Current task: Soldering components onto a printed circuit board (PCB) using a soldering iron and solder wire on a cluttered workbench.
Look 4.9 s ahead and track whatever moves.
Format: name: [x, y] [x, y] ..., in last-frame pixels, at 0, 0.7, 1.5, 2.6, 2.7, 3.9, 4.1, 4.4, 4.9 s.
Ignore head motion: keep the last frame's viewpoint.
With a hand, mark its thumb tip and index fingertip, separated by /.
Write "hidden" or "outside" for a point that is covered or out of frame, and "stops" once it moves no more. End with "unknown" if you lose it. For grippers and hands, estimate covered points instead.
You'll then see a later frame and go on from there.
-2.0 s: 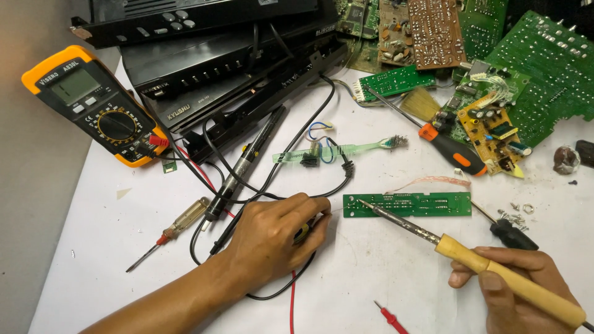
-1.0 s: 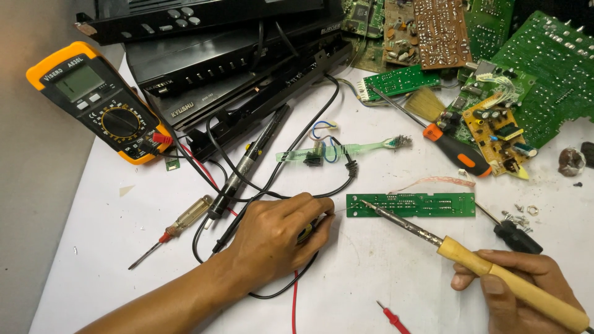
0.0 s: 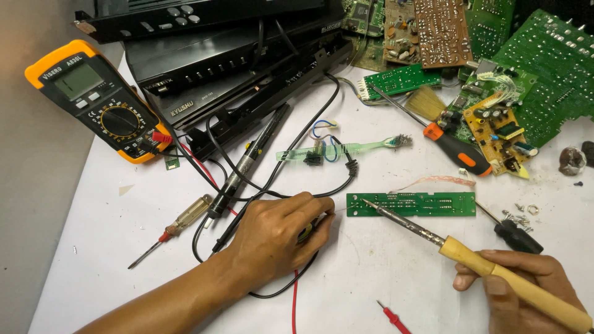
right hand: [490, 262]/[495, 255] [487, 262]/[491, 257] [495, 265]/[499, 257] [485, 262]/[487, 256] [484, 265]/[485, 256] [498, 268]/[494, 257] [505, 267]/[507, 255] [492, 266]/[497, 256] [494, 266]/[498, 255]

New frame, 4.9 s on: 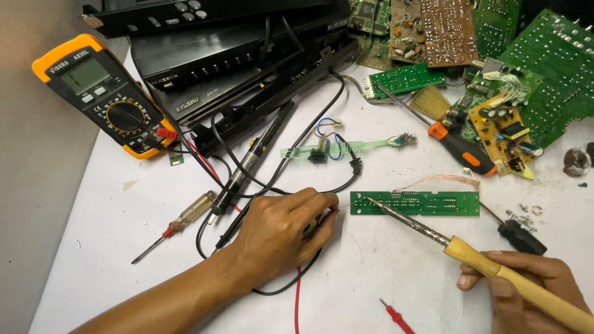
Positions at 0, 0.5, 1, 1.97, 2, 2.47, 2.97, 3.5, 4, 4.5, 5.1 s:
wooden-handled soldering iron: [466, 254] [464, 253] [461, 252] [462, 252] [462, 252] [505, 251] [510, 239] [547, 245] [583, 238] outside [563, 245]
small spool of solder wire: [309, 226] [313, 225] [313, 226] [310, 224] [309, 224] [306, 221] [305, 223] [301, 214] [301, 217] [302, 222] hidden
left hand: [334, 209]/[334, 206] [340, 208]/[339, 202] [340, 208]/[339, 202] [337, 207]/[338, 200] [336, 207]/[337, 200] [333, 204]/[333, 201] [335, 207]/[334, 202] [332, 205]/[326, 194] [335, 209]/[323, 209] [327, 211]/[323, 210] [336, 231]/[339, 230]
right hand: [496, 265]/[501, 255] [495, 264]/[496, 253] [491, 265]/[493, 253] [486, 263]/[489, 257] [487, 263]/[489, 256] [556, 272]/[538, 255] [560, 253]/[535, 241] outside/[575, 246] unknown

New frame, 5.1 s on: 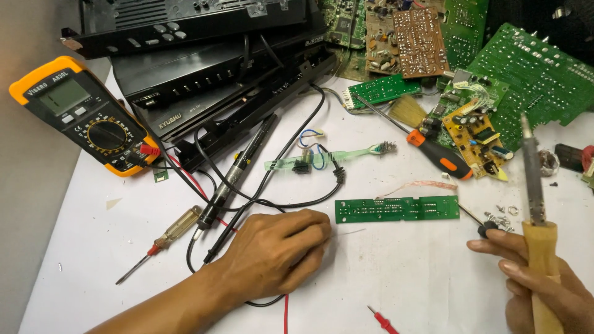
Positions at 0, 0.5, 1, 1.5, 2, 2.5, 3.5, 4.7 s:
wooden-handled soldering iron: [540, 243] [493, 234] [494, 231] [496, 232] [480, 241] [486, 249] [492, 250] [477, 273]
long narrow green circuit board with ribbon cable: [397, 210] [397, 209] [394, 211] [394, 211] [390, 217] [391, 226] [390, 228] [412, 222]
left hand: [320, 241]/[323, 239] [317, 239]/[320, 240] [319, 240]/[319, 241] [317, 240]/[317, 239] [313, 238]/[317, 236] [318, 243]/[318, 241] [315, 241]/[316, 238] [327, 262]/[326, 254]
right hand: [508, 289]/[490, 237] [475, 275]/[460, 240] [436, 229]/[422, 181] [463, 249]/[450, 221] [448, 296]/[446, 252] [460, 315]/[447, 266] [476, 295]/[461, 254] [483, 299]/[489, 285]

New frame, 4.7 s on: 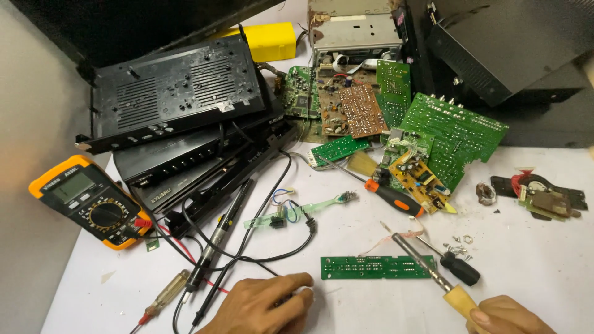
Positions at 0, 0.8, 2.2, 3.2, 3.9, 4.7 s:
wooden-handled soldering iron: [463, 303] [467, 274] [444, 280] [441, 279] stops
left hand: [306, 306]/[306, 299] [343, 307]/[360, 308] [315, 254]/[314, 255] stops
right hand: [476, 331]/[476, 315] [502, 301]/[485, 275] [477, 284]/[471, 282] [472, 279]/[469, 276] stops

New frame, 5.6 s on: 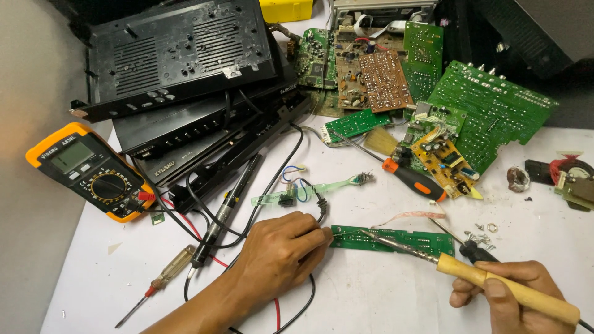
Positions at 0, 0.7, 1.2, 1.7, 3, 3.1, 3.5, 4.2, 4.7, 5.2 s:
wooden-handled soldering iron: [456, 267] [460, 269] [458, 270] [457, 270] [457, 270] [457, 271] [458, 271] [457, 272] [458, 272] [470, 273]
right hand: [493, 271]/[487, 267] [497, 273]/[490, 269] [497, 275]/[490, 270] [495, 275]/[490, 269] [496, 275]/[490, 271] [496, 275]/[490, 271] [496, 276]/[491, 272] [496, 276]/[491, 271] [497, 277]/[494, 271] [516, 280]/[504, 272]

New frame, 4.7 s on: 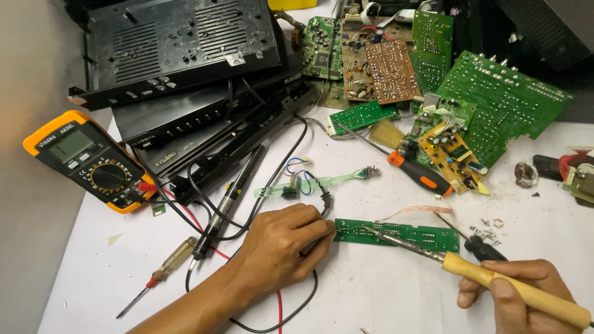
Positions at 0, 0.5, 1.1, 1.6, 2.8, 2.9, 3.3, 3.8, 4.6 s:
wooden-handled soldering iron: [462, 267] [474, 269] [574, 242] outside outside outside outside [585, 229] [473, 271]
right hand: [502, 273]/[498, 267] [521, 276]/[509, 269] unknown

